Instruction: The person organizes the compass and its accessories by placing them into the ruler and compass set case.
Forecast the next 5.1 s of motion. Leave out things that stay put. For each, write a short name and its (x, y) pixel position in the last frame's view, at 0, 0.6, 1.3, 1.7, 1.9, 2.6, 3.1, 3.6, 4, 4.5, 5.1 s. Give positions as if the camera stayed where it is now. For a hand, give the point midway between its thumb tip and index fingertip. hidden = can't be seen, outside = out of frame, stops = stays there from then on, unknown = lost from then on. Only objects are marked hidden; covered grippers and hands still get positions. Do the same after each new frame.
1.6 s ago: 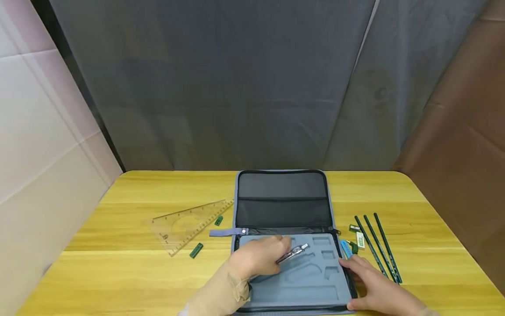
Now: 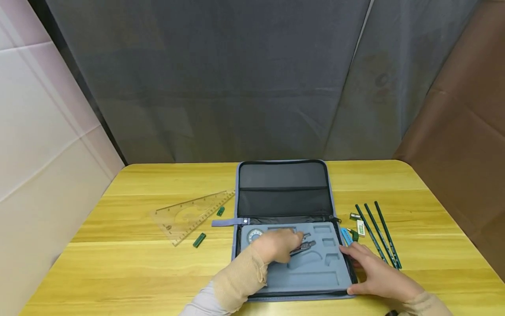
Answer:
left hand: (282, 249) (282, 249) (285, 249) (285, 251) (287, 250) (286, 254) (266, 241) (215, 229) (194, 234) (196, 239) (195, 239)

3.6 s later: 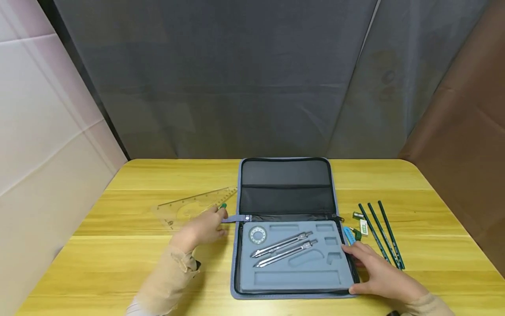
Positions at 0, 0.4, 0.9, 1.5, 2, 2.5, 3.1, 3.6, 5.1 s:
longer green lead case: (201, 235) (201, 235) (203, 235) (206, 235) (207, 236) (213, 233) (220, 230) (243, 224) (271, 227)
left hand: (217, 226) (195, 229) (197, 235) (197, 235) (197, 236) (203, 232) (211, 229) (233, 225) (260, 227)

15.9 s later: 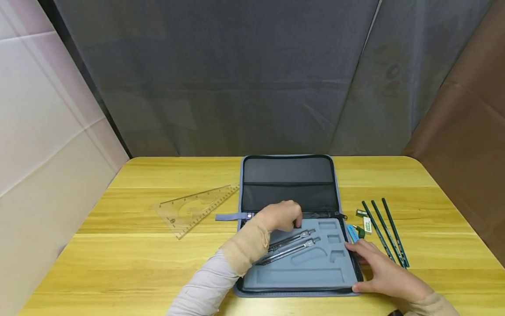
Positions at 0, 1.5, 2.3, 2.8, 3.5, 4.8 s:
left hand: (285, 225) (251, 210) (238, 233) stops
right hand: (334, 261) (333, 261) (334, 262) (334, 261) (339, 243) (340, 236)

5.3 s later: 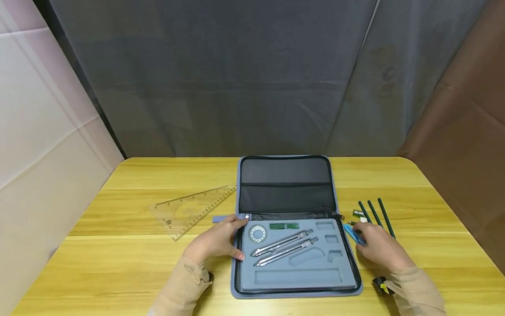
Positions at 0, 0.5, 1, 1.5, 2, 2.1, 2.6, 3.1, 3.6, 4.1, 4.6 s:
blue utility knife: (354, 234) (356, 233) (352, 234) (336, 245) (316, 251) (315, 251) (309, 254) (307, 255) (305, 257) stops
right hand: (341, 236) (345, 234) (341, 235) (326, 246) (309, 250) (308, 251) (303, 252) (300, 253) stops

